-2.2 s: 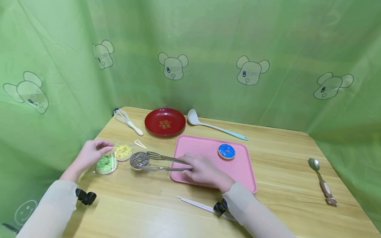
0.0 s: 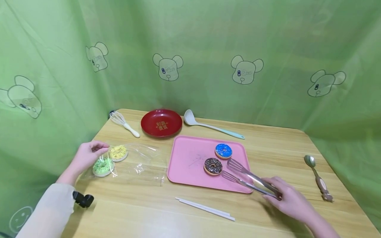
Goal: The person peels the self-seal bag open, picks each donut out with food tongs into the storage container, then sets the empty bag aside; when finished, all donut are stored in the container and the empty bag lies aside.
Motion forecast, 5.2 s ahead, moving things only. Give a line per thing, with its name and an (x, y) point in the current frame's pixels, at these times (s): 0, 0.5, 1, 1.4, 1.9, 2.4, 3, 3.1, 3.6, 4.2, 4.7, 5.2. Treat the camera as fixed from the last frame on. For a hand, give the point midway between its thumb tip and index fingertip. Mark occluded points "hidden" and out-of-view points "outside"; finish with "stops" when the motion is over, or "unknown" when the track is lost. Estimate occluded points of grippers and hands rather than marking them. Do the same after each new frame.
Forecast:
metal food tongs: (252, 181) (226, 173) (196, 171) (183, 170) (177, 171) (169, 175) (177, 167) (178, 169) (179, 179) (166, 174) (153, 165) (151, 163)
right hand: (268, 187) (242, 176) (213, 172) (198, 171) (189, 173) (184, 176) (192, 171) (194, 172) (195, 181) (182, 176) (170, 166) (168, 165)

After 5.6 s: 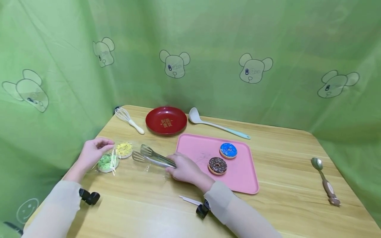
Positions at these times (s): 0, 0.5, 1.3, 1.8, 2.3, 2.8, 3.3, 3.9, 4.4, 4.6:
metal food tongs: (160, 161) (153, 159) (151, 160) (151, 163) (152, 164) (151, 163) (153, 164) (157, 165) (151, 163) (154, 165)
right hand: (175, 162) (168, 161) (164, 163) (164, 165) (163, 166) (162, 165) (164, 165) stops

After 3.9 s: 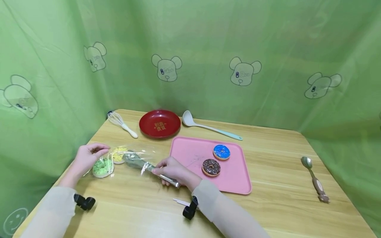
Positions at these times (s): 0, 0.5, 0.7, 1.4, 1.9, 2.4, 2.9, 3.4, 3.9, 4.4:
metal food tongs: (151, 169) (145, 167) (148, 169) (168, 169) (189, 175) (214, 169) (215, 164) (223, 166) (203, 170) (185, 179)
yellow sprinkled donut: (120, 155) (120, 155) (120, 155) (138, 155) (157, 158) (185, 148) (189, 147) stops
right hand: (162, 171) (157, 170) (160, 170) (182, 173) (203, 177) (226, 172) (226, 165) (233, 168) (216, 172) (198, 181)

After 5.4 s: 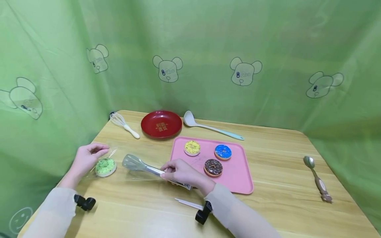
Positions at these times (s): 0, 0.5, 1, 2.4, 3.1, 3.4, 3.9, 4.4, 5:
metal food tongs: (156, 172) (144, 174) (141, 173) (146, 173) (161, 169) (170, 170) (193, 174) (216, 177) (224, 176)
green sprinkled donut: (105, 167) (105, 167) (105, 167) (112, 165) (127, 159) (136, 158) (157, 160) (181, 160) (183, 164)
right hand: (170, 173) (159, 175) (155, 173) (159, 173) (175, 171) (184, 171) (206, 176) (228, 179) (235, 177)

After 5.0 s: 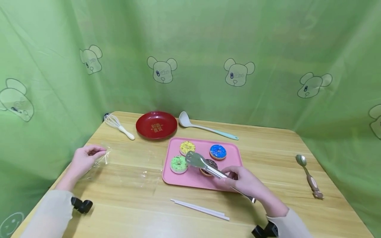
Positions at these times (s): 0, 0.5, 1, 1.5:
metal food tongs: (218, 175) (242, 174) (263, 176) hidden
left hand: (117, 150) (119, 157) (119, 167) unknown
right hand: (230, 176) (253, 175) (273, 176) unknown

